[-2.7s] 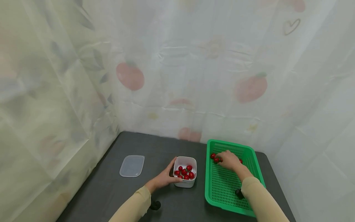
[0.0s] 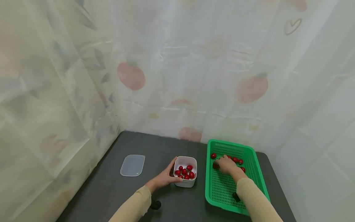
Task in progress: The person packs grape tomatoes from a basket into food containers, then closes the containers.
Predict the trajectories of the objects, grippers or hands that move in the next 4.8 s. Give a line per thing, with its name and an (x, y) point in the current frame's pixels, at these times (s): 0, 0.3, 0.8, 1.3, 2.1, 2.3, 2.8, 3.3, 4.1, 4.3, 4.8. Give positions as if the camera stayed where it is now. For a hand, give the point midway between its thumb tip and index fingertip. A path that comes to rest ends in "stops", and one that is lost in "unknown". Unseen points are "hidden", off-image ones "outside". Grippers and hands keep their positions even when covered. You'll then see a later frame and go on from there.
red grape tomato: (215, 166) (215, 167) (215, 171) (215, 171) (213, 158) (210, 155) (198, 156) (189, 160) (185, 165) stops
right hand: (214, 167) (212, 169) (212, 172) (212, 173) (209, 159) (205, 157) (194, 158) (185, 162) (181, 168) stops

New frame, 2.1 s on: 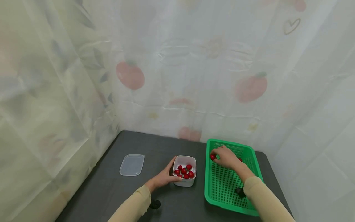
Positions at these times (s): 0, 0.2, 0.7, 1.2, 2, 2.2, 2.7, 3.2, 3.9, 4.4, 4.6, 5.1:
red grape tomato: (212, 157) (209, 154) (197, 156) (188, 160) (184, 165) (183, 167) (183, 167) hidden hidden hidden hidden hidden
right hand: (208, 159) (205, 156) (193, 157) (184, 161) (180, 168) (180, 169) (180, 169) (183, 165) (206, 154) (218, 160) (219, 162) (221, 164)

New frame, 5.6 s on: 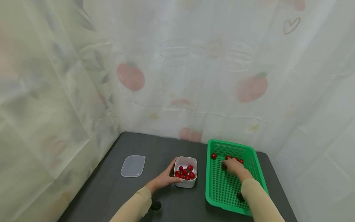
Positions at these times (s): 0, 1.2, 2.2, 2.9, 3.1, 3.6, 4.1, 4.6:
red grape tomato: (224, 167) (221, 163) (201, 156) (191, 159) (190, 160) (188, 165) (188, 168) hidden
right hand: (221, 168) (217, 164) (196, 158) (187, 161) (185, 162) (183, 166) (184, 167) (193, 160)

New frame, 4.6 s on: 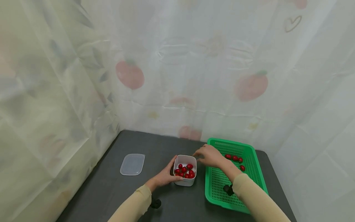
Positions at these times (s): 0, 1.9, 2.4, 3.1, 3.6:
red grape tomato: (242, 168) hidden hidden hidden (231, 169)

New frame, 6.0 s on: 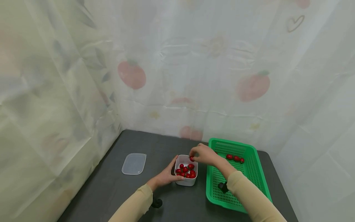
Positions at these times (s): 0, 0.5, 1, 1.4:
red grape tomato: (192, 158) (189, 165) (187, 169) hidden
right hand: (187, 159) (185, 164) (185, 167) (189, 159)

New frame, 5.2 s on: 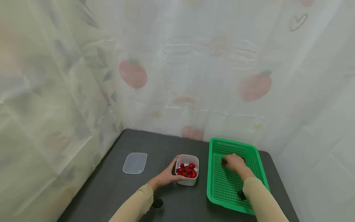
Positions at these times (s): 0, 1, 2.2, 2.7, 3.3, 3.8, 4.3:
red grape tomato: (224, 163) (215, 154) (194, 159) (187, 164) hidden hidden hidden
right hand: (220, 164) (211, 155) (188, 161) (183, 166) (194, 155) (221, 150) (226, 159)

